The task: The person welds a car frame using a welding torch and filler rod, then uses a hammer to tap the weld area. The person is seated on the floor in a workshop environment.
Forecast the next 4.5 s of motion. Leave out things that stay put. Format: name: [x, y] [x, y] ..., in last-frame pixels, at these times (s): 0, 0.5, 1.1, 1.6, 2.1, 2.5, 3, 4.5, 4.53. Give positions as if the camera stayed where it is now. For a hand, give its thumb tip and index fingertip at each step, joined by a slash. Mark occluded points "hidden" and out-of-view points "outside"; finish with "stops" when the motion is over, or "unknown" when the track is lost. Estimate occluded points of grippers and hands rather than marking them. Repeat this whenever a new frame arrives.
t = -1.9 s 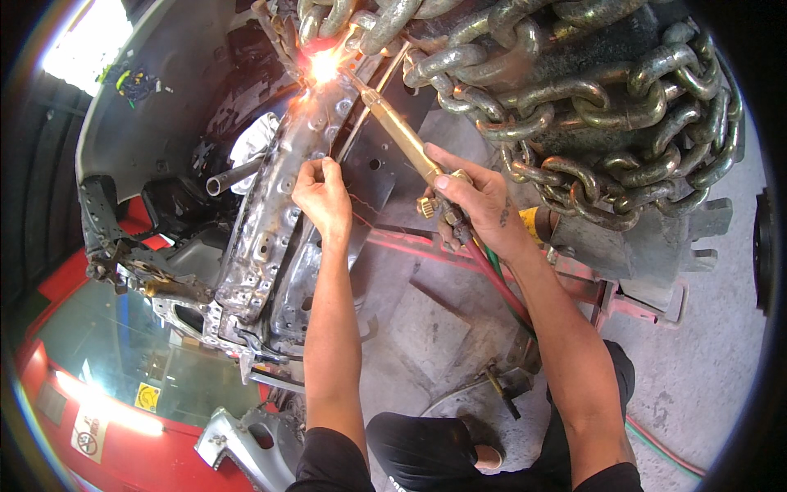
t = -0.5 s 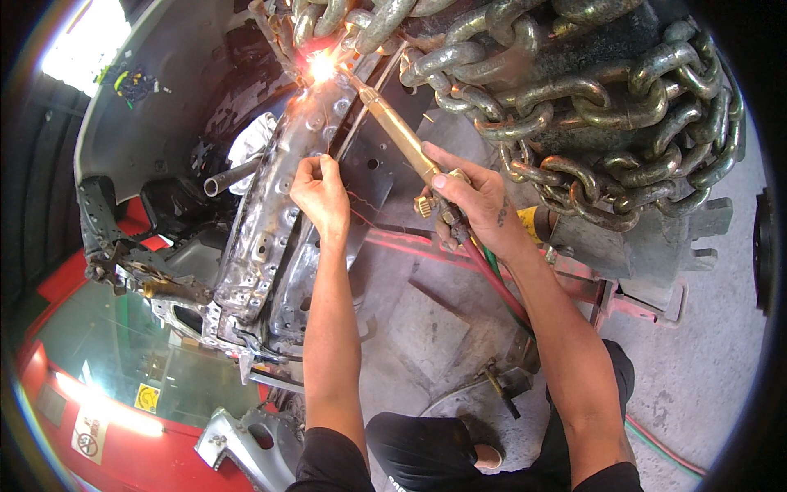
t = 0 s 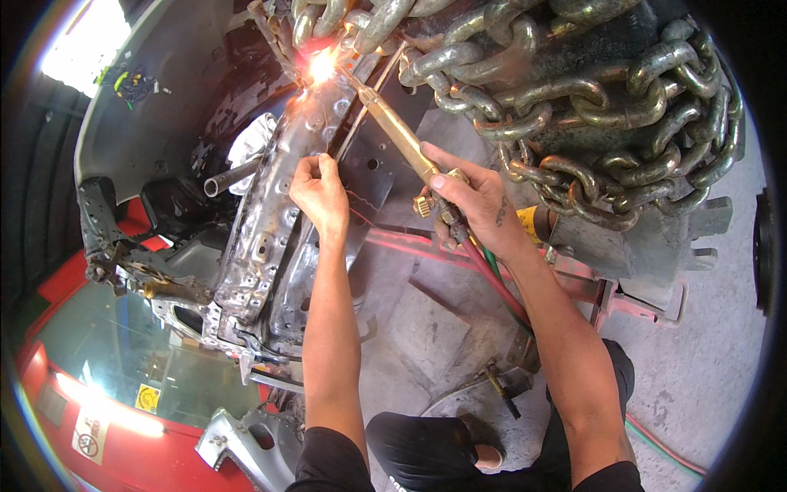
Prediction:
brass gas welding torch: [401, 137] [400, 136] [409, 133] [471, 191] [500, 308] [489, 383] [481, 400] [462, 409] [460, 409]
thin filler rod: [326, 133] [327, 133] [342, 146] [440, 279] [453, 350] [467, 366] [467, 372] hidden hidden
left hand: [325, 155]/[328, 162] [325, 155]/[329, 163] [339, 172]/[344, 181] [435, 321]/[436, 321] [454, 378]/[460, 381] [463, 398]/[471, 401] [469, 405]/[478, 404] [462, 396]/[474, 394] [458, 395]/[472, 394]
right hand: [435, 180]/[424, 157] [434, 180]/[425, 157] [425, 193]/[423, 156] [456, 261]/[475, 204] [499, 370]/[524, 320] [491, 440]/[514, 397] [479, 455]/[509, 411] [464, 451]/[477, 415] [462, 451]/[475, 414]

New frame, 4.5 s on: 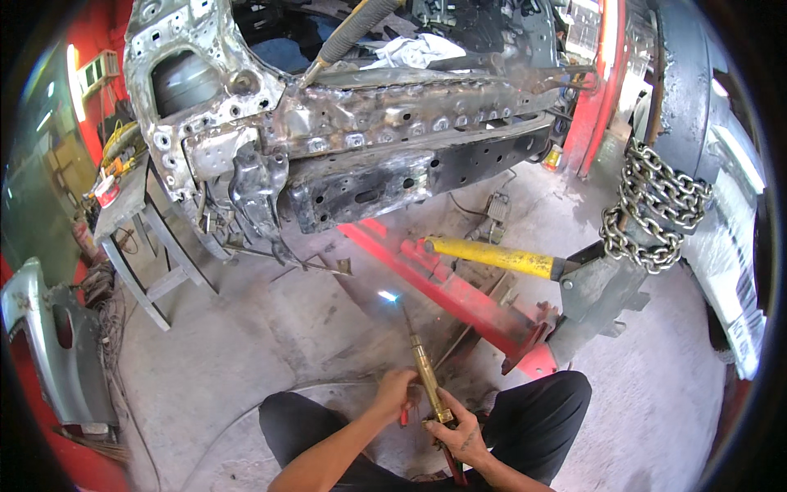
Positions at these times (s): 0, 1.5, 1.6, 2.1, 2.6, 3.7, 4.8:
brass gas welding torch: [429, 381] [418, 375] [419, 380] [428, 376] [428, 373] [434, 373] [446, 385]
left hand: [415, 370]/[425, 374] [424, 371]/[424, 384] [423, 370]/[423, 383] [432, 365]/[431, 379] [433, 362]/[435, 375] [442, 369]/[436, 384] [454, 383]/[450, 389]
right hand: [427, 424]/[439, 390] [418, 428]/[432, 391] [420, 426]/[435, 388] [493, 307]/[480, 265] outside [435, 452]/[436, 426] [437, 451]/[453, 401]

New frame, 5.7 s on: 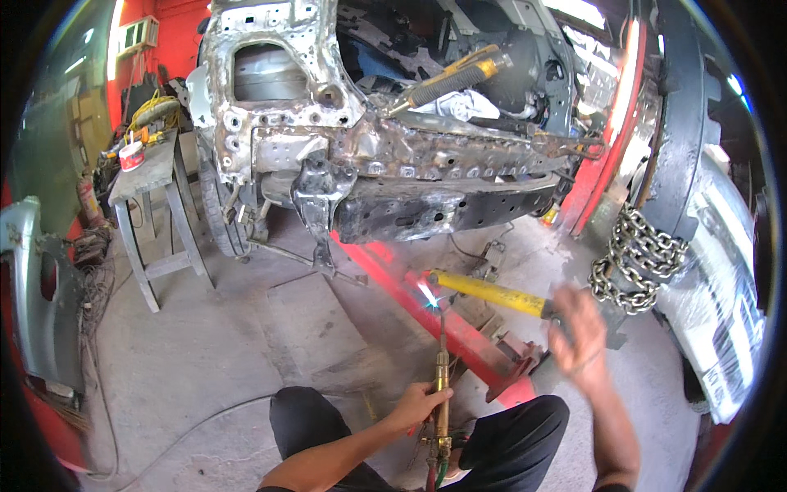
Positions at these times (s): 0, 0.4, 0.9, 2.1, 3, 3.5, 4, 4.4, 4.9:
brass gas welding torch: [441, 387] [431, 391] [432, 393] [422, 388] [414, 390] [413, 400] [409, 386] [410, 401] [398, 397]
yellow-handled locking pliers: [448, 81] [441, 82] [440, 86] [444, 82] [439, 83] [437, 81] [440, 144] [492, 274] [504, 388]
left hand: [452, 389]/[446, 400] [440, 388]/[436, 398] [441, 388]/[432, 403] [429, 385]/[426, 395] [421, 383]/[417, 398] [420, 386]/[416, 398] [414, 383]/[412, 393] [415, 387]/[411, 400] [402, 386]/[399, 398]
right hand: [549, 329]/[557, 294] [496, 75]/[487, 58] [497, 64]/[491, 56] [497, 55]/[489, 43] [493, 43]/[473, 41] [489, 41]/[470, 40] [471, 58]/[449, 62] [547, 186]/[519, 186] [512, 379]/[471, 379]

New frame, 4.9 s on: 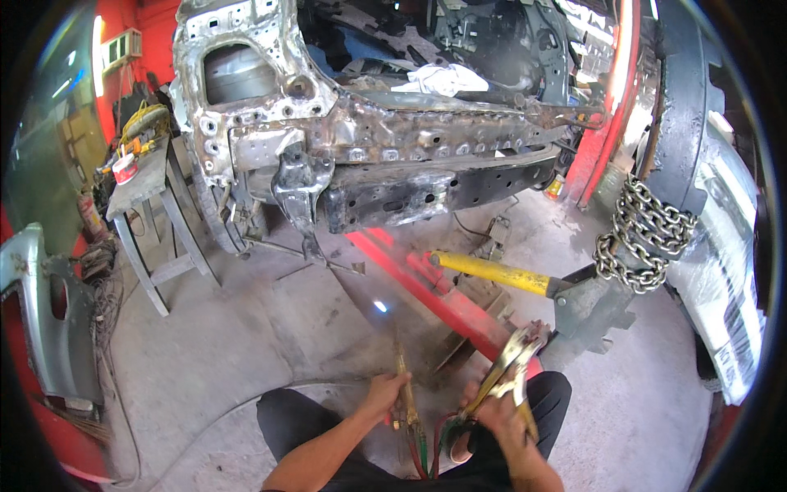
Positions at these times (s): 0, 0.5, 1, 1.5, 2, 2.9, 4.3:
brass gas welding torch: [405, 384] [405, 386] [408, 384] [409, 383] [417, 379] [421, 379] [404, 379]
yellow-handled locking pliers: [510, 373] [508, 356] [486, 347] [483, 308] [500, 137] [488, 102] [493, 349]
left hand: [408, 373]/[406, 385] [408, 372]/[407, 384] [413, 370]/[411, 384] [412, 370]/[411, 383] [421, 371]/[419, 385] [426, 372]/[423, 386] [410, 370]/[406, 382]
right hand: [518, 364]/[476, 365] [540, 347]/[499, 343] [512, 353]/[473, 332] [512, 309]/[474, 289] [516, 166]/[514, 102] [491, 124]/[472, 87] [504, 344]/[486, 344]

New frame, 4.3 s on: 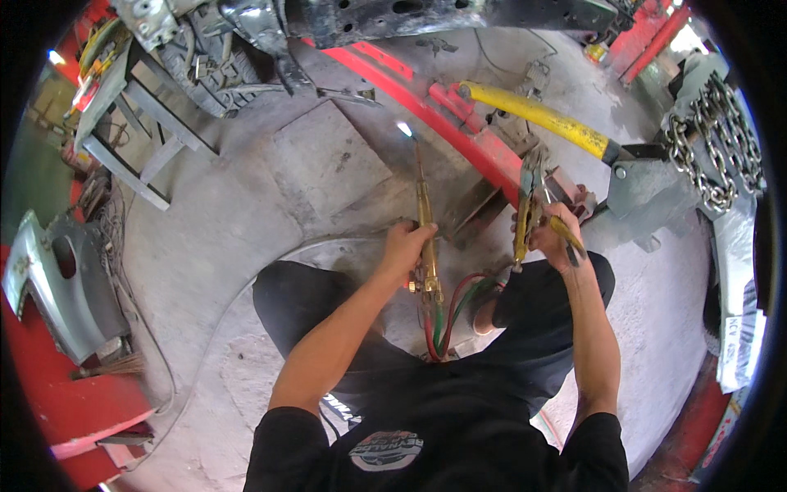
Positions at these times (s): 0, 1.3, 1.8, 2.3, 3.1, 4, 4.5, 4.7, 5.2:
brass gas welding torch: [427, 236] [426, 174] [417, 181] [379, 174] [390, 131] stops
yellow-handled locking pliers: [536, 209] [536, 248] [531, 250] [523, 250] [512, 250] [511, 247] [513, 225] [514, 193] [558, 1]
left hand: [434, 225]/[428, 240] [424, 176]/[416, 175] [419, 186]/[409, 186] [380, 183]/[367, 186] [391, 133]/[381, 132] [352, 146]/[345, 147] [439, 190]/[438, 196] [519, 184]/[528, 189] [551, 9]/[591, 17]
right hand: [550, 207]/[528, 202] [540, 249]/[529, 228] [533, 254]/[526, 226] [525, 256]/[518, 225] [513, 261]/[505, 233] [509, 256]/[507, 227] [511, 230]/[520, 208] [521, 203]/[540, 167] [630, 53]/[617, 27]

